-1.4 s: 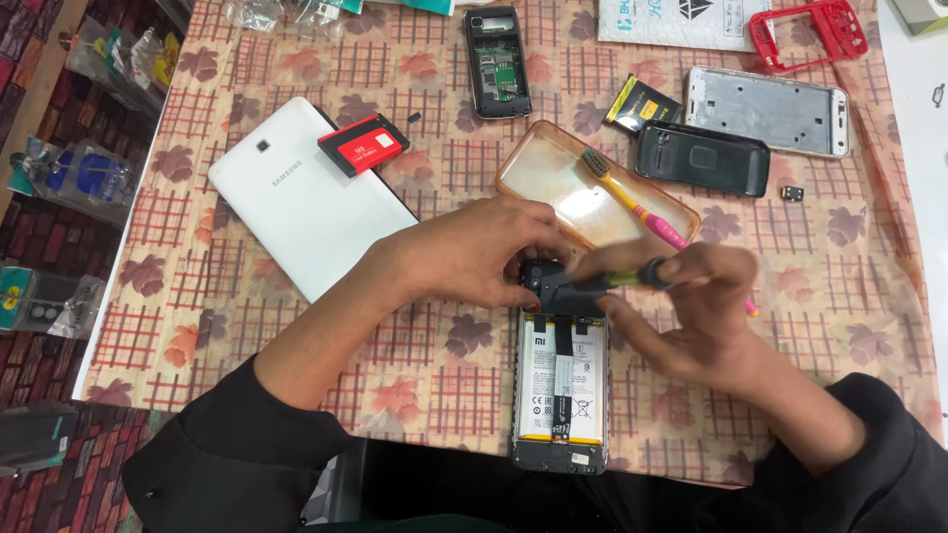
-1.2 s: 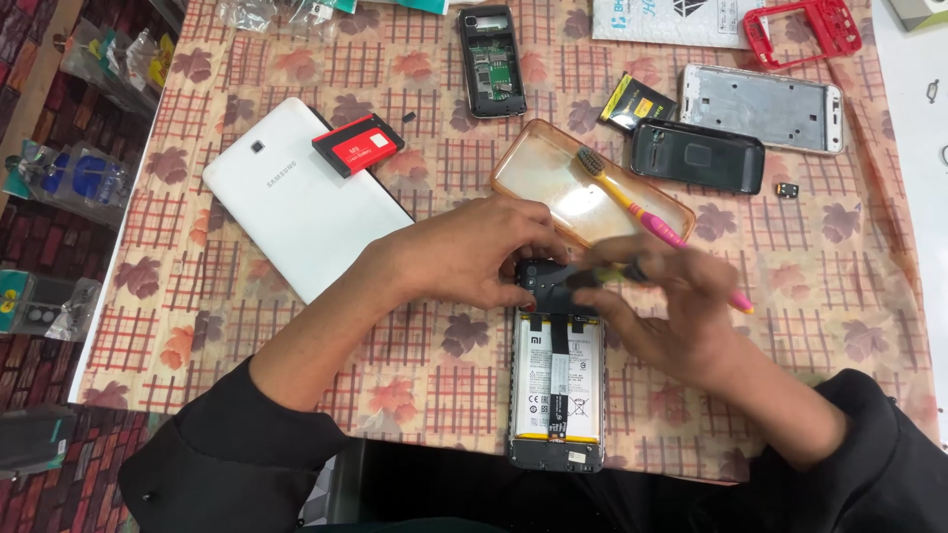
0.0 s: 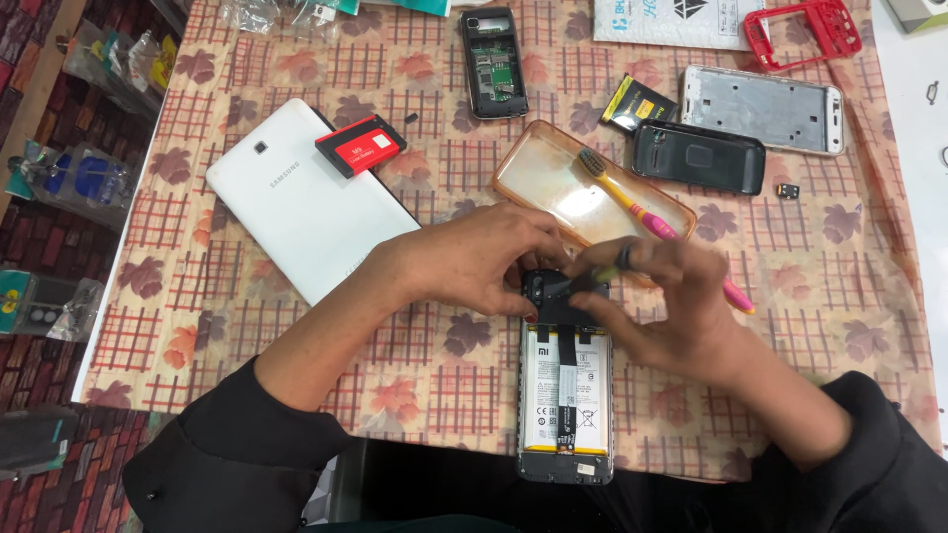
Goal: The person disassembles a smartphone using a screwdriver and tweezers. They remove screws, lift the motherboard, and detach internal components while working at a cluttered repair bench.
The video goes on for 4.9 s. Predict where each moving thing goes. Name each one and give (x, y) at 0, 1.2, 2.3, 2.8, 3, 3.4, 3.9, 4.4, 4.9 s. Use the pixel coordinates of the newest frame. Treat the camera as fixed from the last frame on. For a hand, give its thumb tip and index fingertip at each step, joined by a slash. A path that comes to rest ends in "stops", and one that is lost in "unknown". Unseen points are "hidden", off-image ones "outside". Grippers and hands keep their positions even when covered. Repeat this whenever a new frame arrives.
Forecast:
black and yellow-green screwdriver: (595, 277) (646, 261) (607, 293) (600, 297) (600, 298) (610, 297) (607, 303) (604, 306) (586, 340)
left hand: (527, 316)/(567, 268) (536, 279)/(543, 272) (534, 309)/(533, 277) (520, 320)/(547, 268) (522, 322)/(548, 267) (520, 326)/(548, 267) (522, 319)/(552, 268) stops
right hand: (580, 296)/(638, 252) (633, 261)/(728, 228) (601, 309)/(674, 280) (592, 314)/(669, 285) (592, 314)/(673, 285) (600, 315)/(678, 285) (597, 315)/(677, 291) (592, 324)/(676, 296) (564, 362)/(632, 340)

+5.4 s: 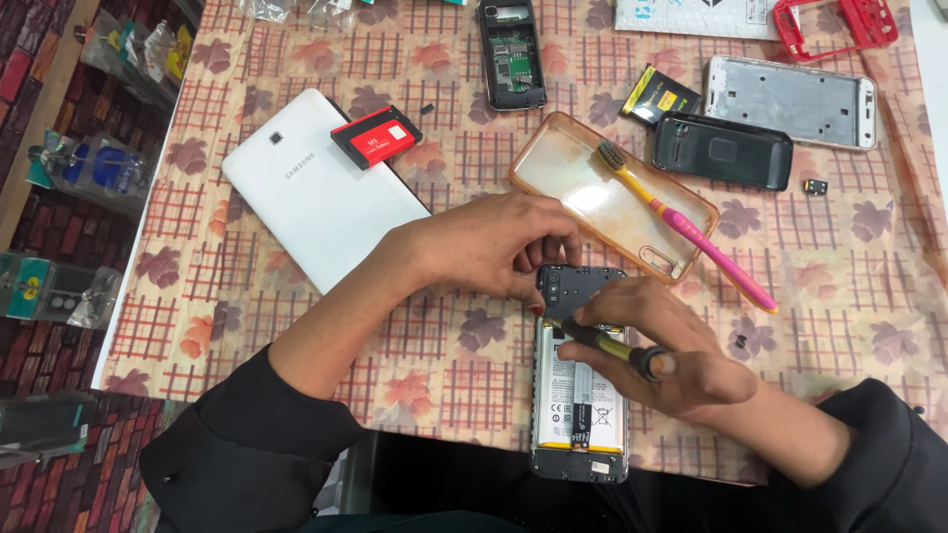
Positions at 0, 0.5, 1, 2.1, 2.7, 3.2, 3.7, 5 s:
black and yellow-green screwdriver: (604, 343) (600, 309) (597, 315) (595, 312) (609, 322) (647, 317) (642, 339) (659, 355)
opened Mi smartphone with exposed battery: (581, 376) (579, 374) (581, 373) (581, 374) (582, 375) (577, 374) (574, 360) (553, 314)
left hand: (536, 309)/(568, 260) (534, 306)/(564, 260) (537, 302)/(570, 259) (536, 302)/(569, 258) (533, 307)/(574, 260) (566, 323)/(589, 262) (583, 274)/(568, 251) (573, 394)/(593, 358)
right hand: (571, 347)/(593, 304) (576, 331)/(647, 300) (594, 327)/(654, 312) (591, 368)/(620, 304) (607, 338)/(659, 309) (643, 316)/(695, 312) (618, 349)/(693, 349) (661, 373)/(717, 330)

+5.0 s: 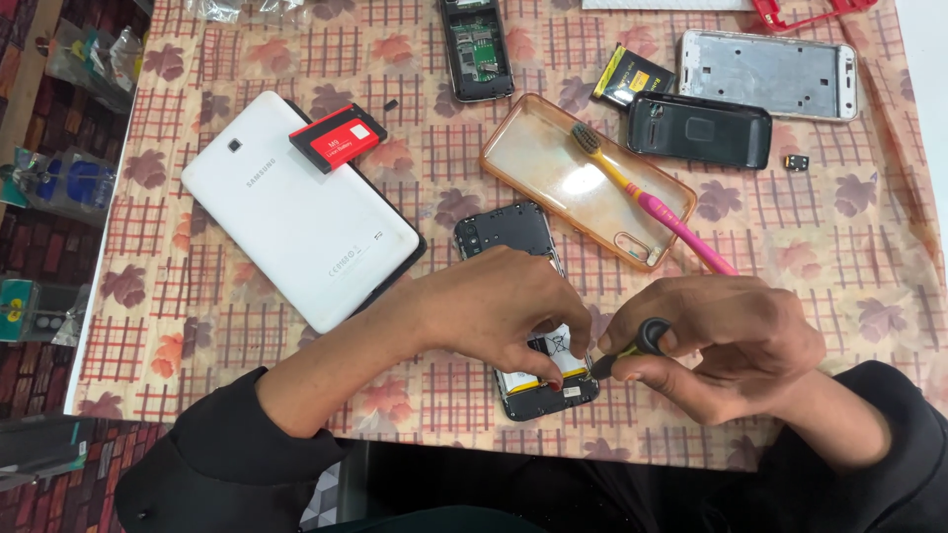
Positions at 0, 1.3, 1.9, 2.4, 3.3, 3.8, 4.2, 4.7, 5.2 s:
black and yellow-green screwdriver: (628, 351) (654, 404) (647, 389) (665, 347) (671, 253) (629, 189) (622, 247) (701, 219) (613, 215)
clear orange-tinted phone case: (588, 181) (588, 181) (588, 181) (588, 181) (588, 181) (577, 175) (617, 201) (637, 238) (637, 238)
pink and yellow toothbrush: (661, 212) (661, 212) (661, 212) (661, 212) (661, 212) (623, 169) (668, 219) (716, 291) (716, 291)
left hand: (553, 393)/(572, 353) (561, 377)/(572, 370) (568, 378)/(576, 374) (567, 383)/(578, 357) (546, 214)/(540, 201) (559, 252)/(542, 235) (546, 253)/(534, 241) (559, 236)/(543, 225) (535, 230)/(534, 212)
right hand: (633, 370)/(684, 322) (672, 404)/(702, 406) (663, 395)/(700, 388) (686, 347)/(716, 328) (692, 231)/(730, 192) (606, 251)/(625, 215) (611, 284)/(627, 277) (667, 234)/(656, 230) (615, 276)/(613, 251)

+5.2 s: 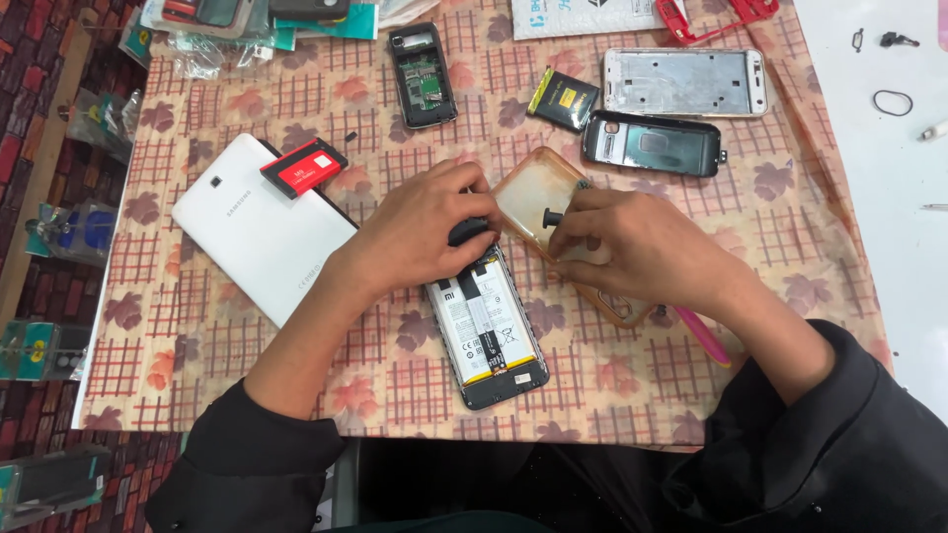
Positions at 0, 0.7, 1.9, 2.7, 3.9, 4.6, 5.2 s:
black and yellow-green screwdriver: (557, 219) (556, 215) (611, 147) (540, 400) (476, 398) (486, 363) (484, 374)
opened Mi smartphone with exposed battery: (480, 308) (477, 315) (472, 318) (456, 330) (450, 337) (445, 330) (445, 330)
left hand: (487, 239)/(486, 222) (502, 253)/(495, 237) (511, 332)/(529, 231) (452, 354)/(486, 283) (498, 272)/(494, 239) (413, 456)/(407, 447) (484, 505)/(482, 496)
right hand: (564, 276)/(561, 253) (560, 261)/(559, 246) (613, 175)/(577, 157) (539, 455)/(541, 410) (478, 417)/(480, 384) (500, 372)/(498, 328) (503, 382)/(498, 341)

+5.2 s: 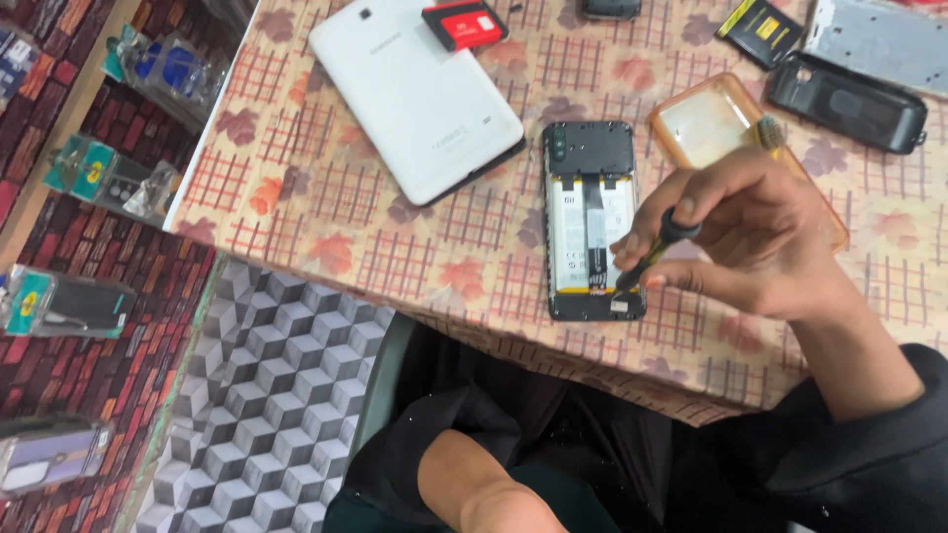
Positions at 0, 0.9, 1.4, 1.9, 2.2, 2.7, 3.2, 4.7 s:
black and yellow-green screwdriver: (650, 256) (633, 281) (645, 263) (624, 282) (638, 270) (665, 250) (654, 255) outside
left hand: (616, 380)/(618, 370) (542, 306)/(552, 286) (545, 271)/(557, 272) (558, 289)/(571, 271) (563, 301)/(578, 279) (570, 309)/(587, 285) (580, 315)/(586, 288) (727, 155)/(722, 146)
right hand: (662, 272)/(690, 220) (655, 302)/(661, 264) (636, 302)/(666, 237) (634, 311)/(641, 263) (637, 302)/(659, 237) (651, 290)/(714, 210) (641, 290)/(711, 215) outside

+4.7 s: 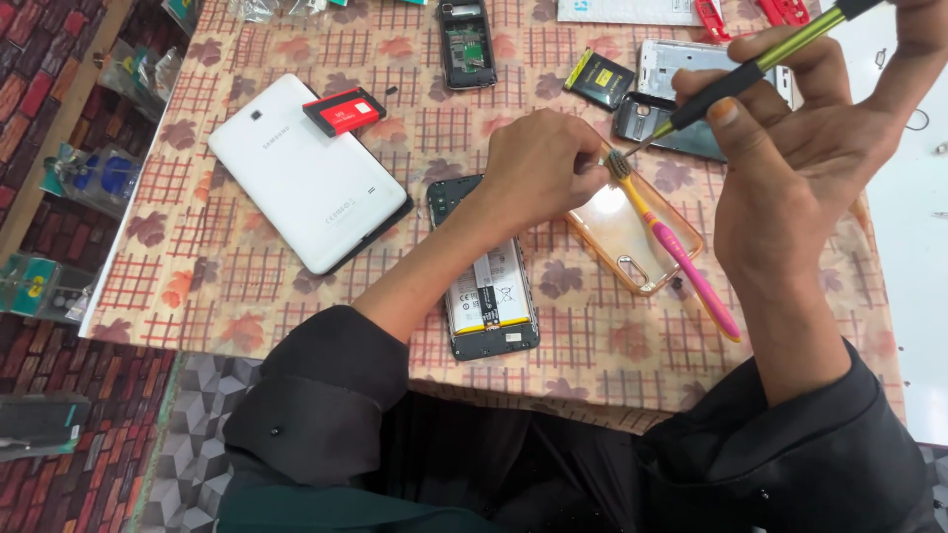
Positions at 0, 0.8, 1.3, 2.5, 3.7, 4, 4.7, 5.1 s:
black and yellow-green screwdriver: (758, 68) (620, 170) (492, 289) (487, 302) (476, 317) (474, 329) (483, 316) (471, 327)
opened Mi smartphone with exposed battery: (481, 269) (481, 269) (481, 269) (481, 269) (481, 269) (481, 269) (477, 246) (475, 241)
left hand: (595, 172)/(592, 165) (547, 94)/(539, 95) (508, 107)/(510, 89) (528, 114)/(527, 90) (531, 155)/(538, 118) (439, 298)/(462, 275) (446, 345)/(463, 324) (443, 345)/(455, 324)
right hand: (717, 98)/outside (607, 197)/(687, 107) (498, 328)/(509, 248) (501, 338)/(508, 267) (475, 349)/(507, 298) (478, 368)/(496, 314) (512, 326)/(511, 306) (485, 351)/(504, 315)

